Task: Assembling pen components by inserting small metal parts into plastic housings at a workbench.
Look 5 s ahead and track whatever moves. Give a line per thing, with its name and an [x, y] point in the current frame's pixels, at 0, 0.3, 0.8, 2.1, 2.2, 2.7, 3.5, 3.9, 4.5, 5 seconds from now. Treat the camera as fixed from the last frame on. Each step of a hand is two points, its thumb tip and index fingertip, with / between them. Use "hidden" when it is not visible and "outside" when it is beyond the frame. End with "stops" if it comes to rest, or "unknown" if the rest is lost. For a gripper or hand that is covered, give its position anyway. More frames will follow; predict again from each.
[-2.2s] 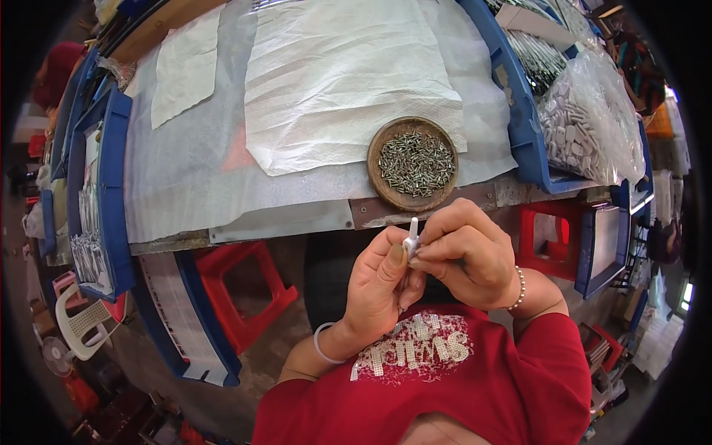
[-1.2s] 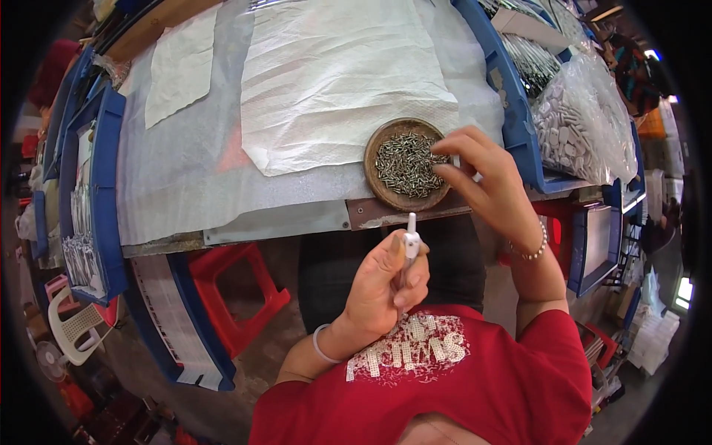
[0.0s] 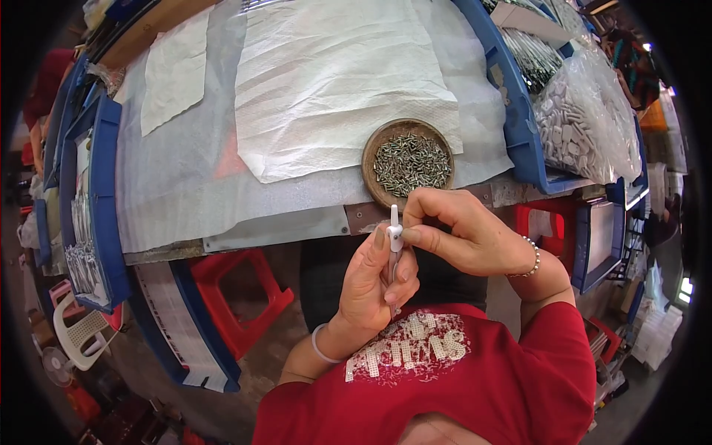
metal compass assembly with white plastic head: [395, 245] [405, 248] [413, 259] [336, 187] [279, 30] [269, 11] [270, 12] [291, 4] [290, 5] [280, 6]
left hand: [373, 232]/[399, 241] [384, 246]/[413, 221] [395, 244]/[422, 253] [319, 218]/[349, 184] [285, 207]/[306, 166] [278, 201]/[289, 168] [290, 214]/[292, 172] [296, 238]/[300, 187] [312, 266]/[321, 242] [311, 260]/[321, 238]
right hand: [409, 236]/[419, 231] [412, 264]/[406, 245] [413, 256]/[413, 254] [402, 161]/[388, 136] [348, 16]/[339, 6] [295, 6]/[292, 3] [283, 5]/[284, 4] [320, 5]/[315, 5] outside [307, 3]/outside

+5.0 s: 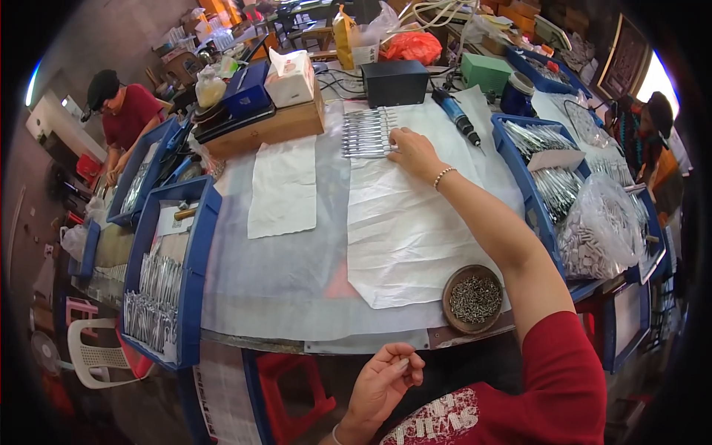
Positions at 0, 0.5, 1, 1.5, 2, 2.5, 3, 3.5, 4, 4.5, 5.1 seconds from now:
bunch of silver metal legs: hidden hidden hidden hidden hidden hidden hidden [155, 237] [244, 254] [281, 278] [277, 275]
left hand: [400, 365]/[408, 349] [370, 356]/[383, 336] [310, 427]/[318, 409] outside [260, 347]/[266, 330] [153, 246]/[154, 243] [159, 246]/[159, 245] [148, 242]/[148, 242] [226, 264]/[230, 259] [269, 284]/[274, 270] [266, 271]/[268, 267]
right hand: [391, 155]/[394, 144] [386, 192]/[385, 190] [406, 361]/[384, 353] [403, 415]/[381, 406] [340, 394]/[316, 371] [365, 382]/[354, 373] [354, 391]/[343, 379] [359, 397]/[350, 382] [381, 417]/[367, 403] [432, 423]/[420, 411] [439, 430]/[428, 418]

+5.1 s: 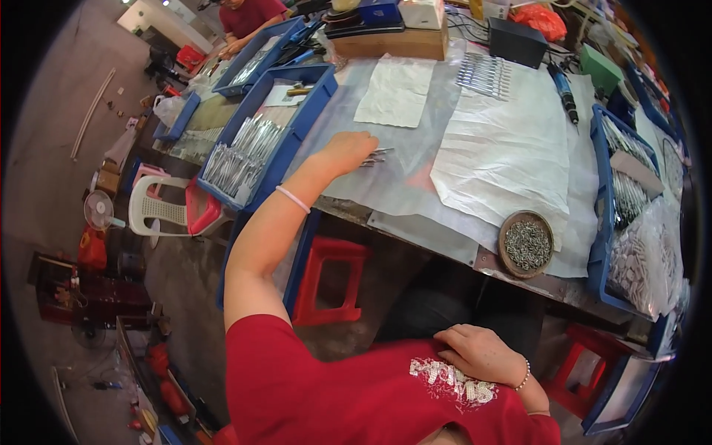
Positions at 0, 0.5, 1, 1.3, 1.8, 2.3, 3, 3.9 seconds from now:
silver metal compass leg: hidden [464, 276] [502, 308] [498, 315] [498, 323] [496, 325] [488, 311] [476, 309]
left hand: [365, 150]/[367, 148] [470, 283]/[471, 272] [491, 329]/[501, 308] [488, 324]/[490, 315] [495, 324]/[496, 322] [494, 321]/[497, 322] [486, 307]/[488, 313] [473, 316]/[475, 313]
right hand: [445, 356]/[442, 339] [474, 303]/[474, 283] [524, 298]/[520, 298] [503, 310]/[501, 309] [508, 306]/[504, 308] [504, 305]/[501, 308] [533, 310]/[532, 293] [632, 186]/[626, 164]

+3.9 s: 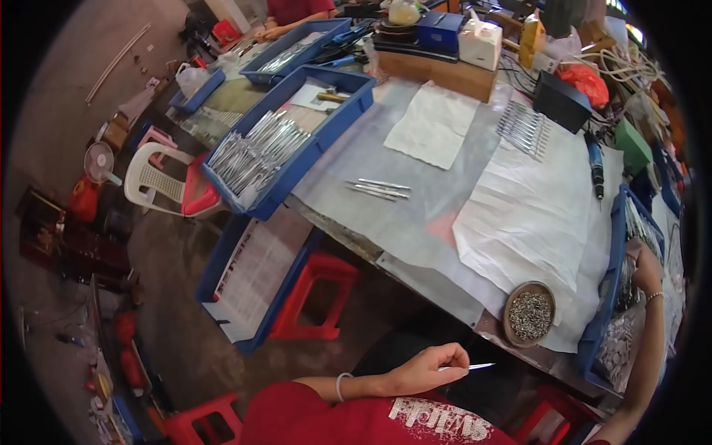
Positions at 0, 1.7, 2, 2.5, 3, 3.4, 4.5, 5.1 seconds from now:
silver metal compass leg: [467, 367] [478, 376] [474, 375] [488, 362] [527, 317] [530, 328] [485, 366] [485, 365]
silver metal compass leg with clamp tip: hidden [493, 385] [486, 386] [523, 370] [566, 342] [558, 343] [486, 383] [490, 376]
left hand: [464, 373]/[465, 370] [486, 375]/[496, 363] [482, 374]/[490, 364] [487, 360]/[494, 350] [524, 319]/[529, 313] [524, 335]/[531, 325] [480, 370]/[485, 364] [478, 371]/[482, 364]
right hand: [637, 268]/[636, 246] [497, 379]/[497, 375] [488, 381]/[491, 378] [532, 359]/[528, 358] [572, 338]/[560, 339] [571, 336]/[558, 340] [495, 374]/[494, 372] [493, 372]/[496, 369]

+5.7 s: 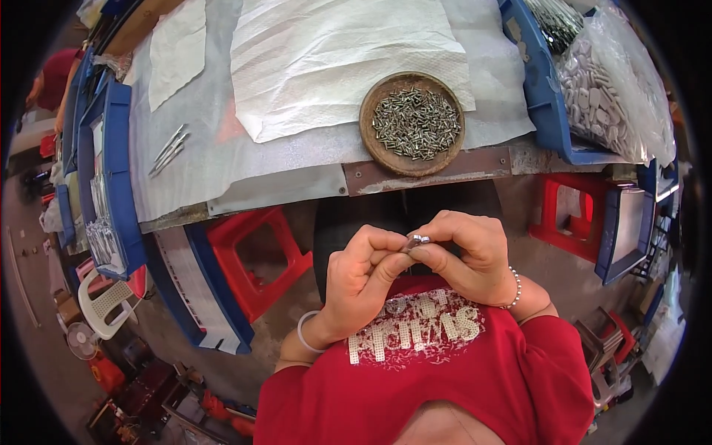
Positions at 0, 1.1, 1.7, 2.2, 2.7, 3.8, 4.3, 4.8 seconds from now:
silver metal compass leg: [412, 241] [411, 237] [334, 119] [305, 142] [295, 201] [343, 196] [366, 174] [411, 148]
silver metal compass leg with clamp tip: [423, 241] [420, 232] [345, 111] [312, 142] [303, 203] [355, 193] [377, 172] [421, 145]
left hand: [405, 254]/[400, 246] [411, 262]/[409, 249] [316, 147]/[326, 134] unknown
right hand: [416, 253]/[417, 240] [412, 236]/[425, 239] [333, 122]/[346, 116] [318, 122]/[330, 112] [309, 186]/[322, 172] [344, 196]/[356, 199] [361, 174]/[374, 180] [409, 148]/[420, 145]

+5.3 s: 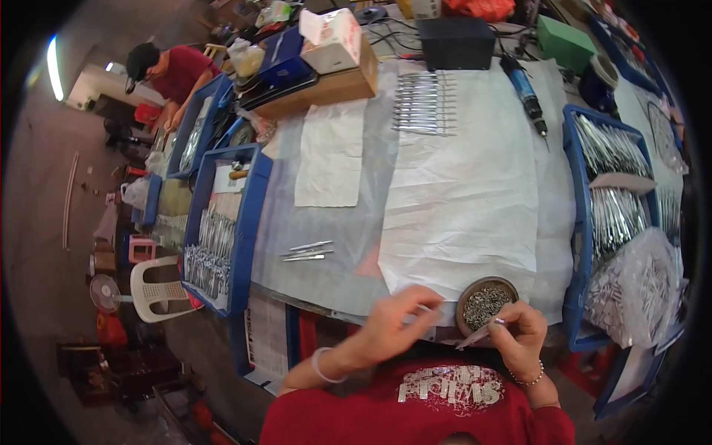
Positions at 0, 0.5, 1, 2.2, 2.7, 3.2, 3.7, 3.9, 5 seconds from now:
silver metal compass leg: [478, 333] [430, 330] [413, 316] [341, 304] [310, 293] [310, 292] [313, 294] [313, 294] [301, 290]
silver metal compass leg with clamp tip: [482, 335] [434, 332] [417, 319] [344, 305] [312, 294] [313, 293] [315, 295] [315, 294] [303, 293]
plastic bag with yellow contents: [247, 60] [247, 60] [247, 60] [253, 62] [273, 18] [290, 28] stops
small clear bag of metal parts: [263, 128] [263, 128] [263, 128] [263, 128] [263, 128] [263, 128] [269, 134] [275, 133] [367, 82]
left hand: [434, 316]/[438, 298] [337, 303]/[339, 294] [287, 272]/[290, 262] [343, 305]/[353, 296] [313, 292]/[314, 291] [312, 295]/[315, 287] [317, 296]/[316, 286] [318, 296]/[318, 286] [301, 288]/[300, 280]
right hand: [489, 326]/[497, 325] [442, 321]/[450, 321] [425, 306]/[429, 304] [244, 61]/[240, 44] [263, 4]/outside [235, 42]/[228, 27] [251, 122]/[252, 122] [262, 125]/[265, 124] [348, 107]/[353, 104]

